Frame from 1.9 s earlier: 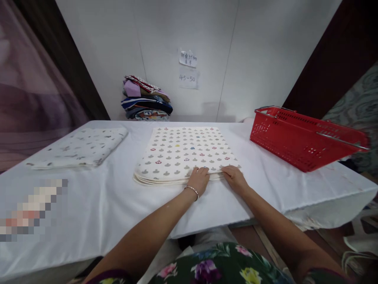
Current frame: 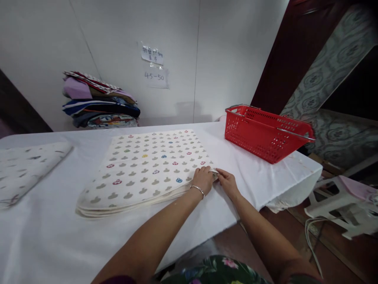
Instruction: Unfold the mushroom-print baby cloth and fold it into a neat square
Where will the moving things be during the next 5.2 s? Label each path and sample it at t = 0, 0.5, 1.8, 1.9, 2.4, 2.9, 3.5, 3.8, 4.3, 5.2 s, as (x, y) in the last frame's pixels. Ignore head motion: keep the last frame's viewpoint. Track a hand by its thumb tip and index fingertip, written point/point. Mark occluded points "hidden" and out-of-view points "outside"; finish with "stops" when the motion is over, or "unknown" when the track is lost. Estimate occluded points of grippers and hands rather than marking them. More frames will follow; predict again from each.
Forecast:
left hand: (213, 176)/(213, 175) (217, 178)/(219, 179) (203, 182)/(205, 182) (201, 182)/(203, 182) (202, 183)/(202, 184) (206, 186)/(209, 184) (215, 179)/(215, 181) (217, 180)/(217, 181) (217, 179)/(217, 179) (204, 185)/(207, 186)
right hand: (217, 174)/(214, 169) (220, 174)/(218, 173) (222, 180)/(221, 181) (222, 181)/(221, 182) (222, 183)/(217, 180) (220, 183)/(216, 180) (221, 179)/(219, 176) (221, 180)/(217, 177) (219, 180)/(217, 173) (225, 184)/(220, 181)

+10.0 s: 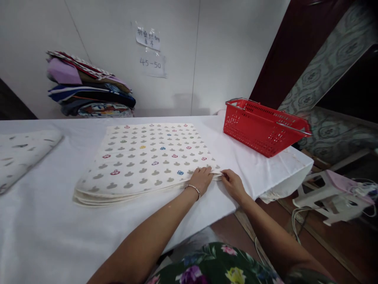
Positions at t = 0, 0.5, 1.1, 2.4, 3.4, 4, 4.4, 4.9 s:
left hand: (209, 177)/(211, 176) (214, 175)/(215, 175) (216, 177)/(217, 177) (201, 178)/(204, 178) (202, 181)/(203, 181) (203, 180)/(204, 181) (203, 179)/(203, 180) (203, 183)/(203, 182)
right hand: (222, 177)/(220, 174) (223, 177)/(219, 172) (222, 177)/(221, 177) (222, 178)/(217, 177) (211, 176)/(208, 177) stops

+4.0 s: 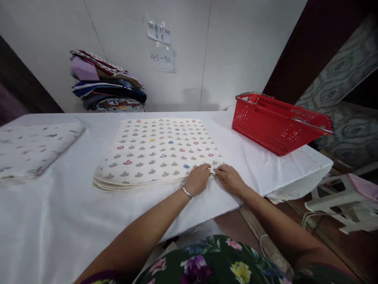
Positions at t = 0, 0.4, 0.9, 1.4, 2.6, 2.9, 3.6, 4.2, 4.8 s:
left hand: (208, 174)/(209, 175) (208, 173)/(209, 175) (208, 177)/(208, 176) (209, 175)/(208, 177) (188, 176)/(192, 177) (189, 175)/(190, 179) (186, 176)/(189, 179) (189, 180)/(191, 181) (189, 180)/(189, 183)
right hand: (218, 175)/(212, 172) (218, 174)/(213, 171) (218, 173)/(214, 172) (217, 176)/(214, 173) (221, 178)/(215, 174) (221, 178)/(215, 174) (212, 178)/(207, 174) (204, 178)/(200, 175) (204, 180)/(199, 176)

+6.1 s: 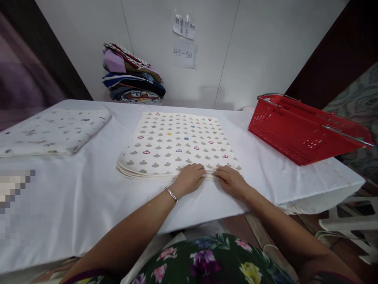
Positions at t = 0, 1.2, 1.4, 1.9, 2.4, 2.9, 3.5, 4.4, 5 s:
right hand: (219, 178)/(213, 176) (218, 179)/(213, 178) (220, 176)/(214, 171) (217, 172)/(214, 171) (217, 181)/(212, 173) (228, 177)/(220, 170) (240, 171)/(234, 161) (242, 173)/(243, 166) (244, 176)/(244, 177)

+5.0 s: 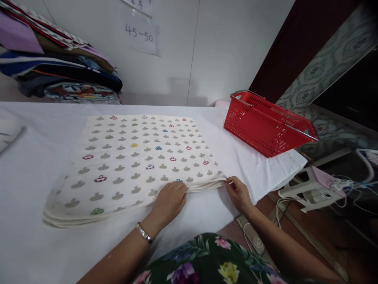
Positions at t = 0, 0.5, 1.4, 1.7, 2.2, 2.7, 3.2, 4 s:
right hand: (226, 183)/(227, 184) (228, 187)/(227, 188) (227, 189)/(222, 182) (224, 189)/(222, 185) (224, 187)/(223, 184) (227, 187)/(224, 185) (231, 193)/(228, 190) (229, 190)/(226, 185)

